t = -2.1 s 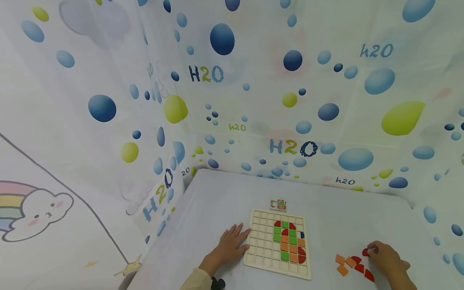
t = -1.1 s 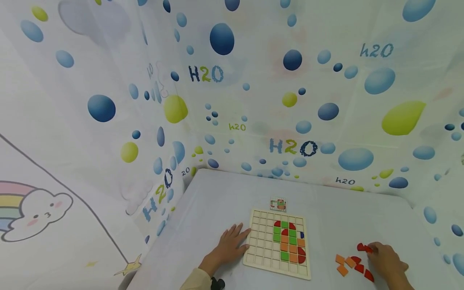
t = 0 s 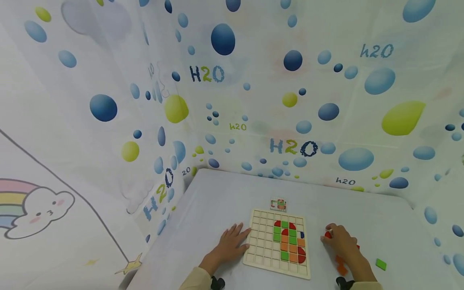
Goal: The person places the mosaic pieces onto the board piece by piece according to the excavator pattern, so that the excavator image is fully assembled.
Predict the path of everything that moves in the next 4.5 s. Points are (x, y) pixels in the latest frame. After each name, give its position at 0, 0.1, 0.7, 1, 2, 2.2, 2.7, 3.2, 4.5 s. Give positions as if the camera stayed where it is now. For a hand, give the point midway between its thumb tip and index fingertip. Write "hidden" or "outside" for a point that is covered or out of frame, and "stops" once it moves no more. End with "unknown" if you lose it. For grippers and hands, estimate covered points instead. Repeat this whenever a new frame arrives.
red quarter-circle tile: (328, 235) (327, 235) (324, 235) (322, 236) (321, 236) (320, 235) (318, 238) (316, 236) (276, 246)
right hand: (319, 236) (319, 236) (316, 236) (314, 237) (314, 236) (314, 237) (313, 238) (310, 236) (269, 248)

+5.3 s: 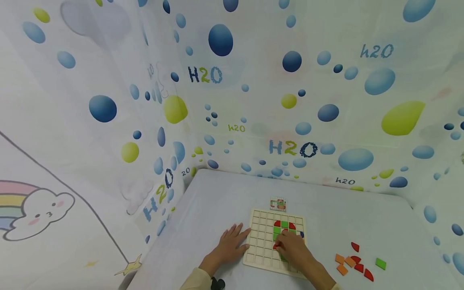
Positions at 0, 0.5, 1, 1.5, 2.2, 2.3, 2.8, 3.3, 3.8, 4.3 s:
red quarter-circle tile: (355, 246) (355, 246) (355, 245) (354, 244) (331, 245) (329, 246) (327, 245) (305, 241) (276, 254) (276, 254)
right hand: (270, 249) (301, 238) (346, 240) (349, 247) (322, 245) (321, 246) (319, 246) (296, 244) (269, 258) (269, 258)

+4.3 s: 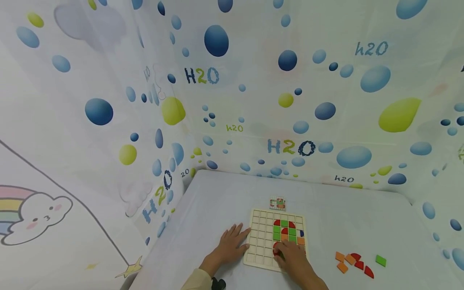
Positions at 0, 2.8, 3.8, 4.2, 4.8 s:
green square tile: (381, 260) hidden (321, 228) (292, 225) (272, 229)

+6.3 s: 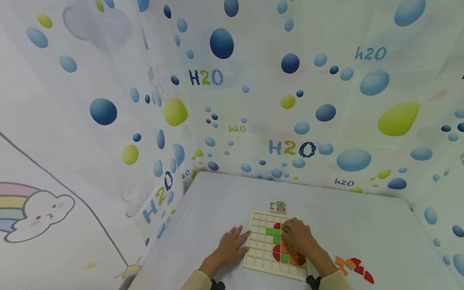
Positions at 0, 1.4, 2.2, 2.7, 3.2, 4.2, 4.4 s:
orange square tile: (339, 261) (336, 257) (319, 238) (309, 222) (295, 217) (261, 232) (261, 231)
right hand: (277, 232) (329, 258) (314, 239) (304, 223) (290, 217) (254, 232) (254, 232)

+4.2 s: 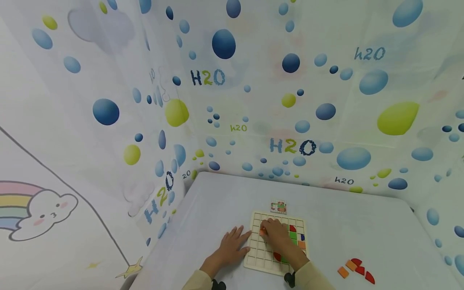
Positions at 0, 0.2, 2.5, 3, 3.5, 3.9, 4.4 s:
red quarter-circle tile: (370, 277) (370, 277) hidden hidden (372, 254) (352, 237) (302, 221)

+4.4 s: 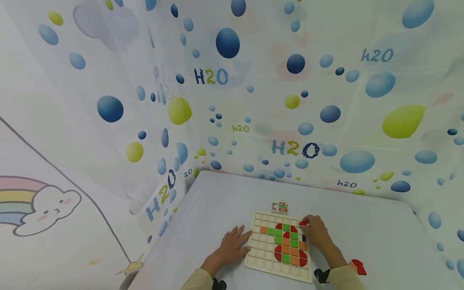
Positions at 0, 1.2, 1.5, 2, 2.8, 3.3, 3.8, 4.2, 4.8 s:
red quarter-circle tile: (303, 223) (257, 227) stops
orange square tile: (344, 273) (344, 273) (344, 273) (344, 273) (344, 273) (344, 273) (344, 273) (342, 271) (333, 259)
right hand: (298, 224) (250, 227) (251, 229) (251, 230) (258, 227) (302, 234) unknown

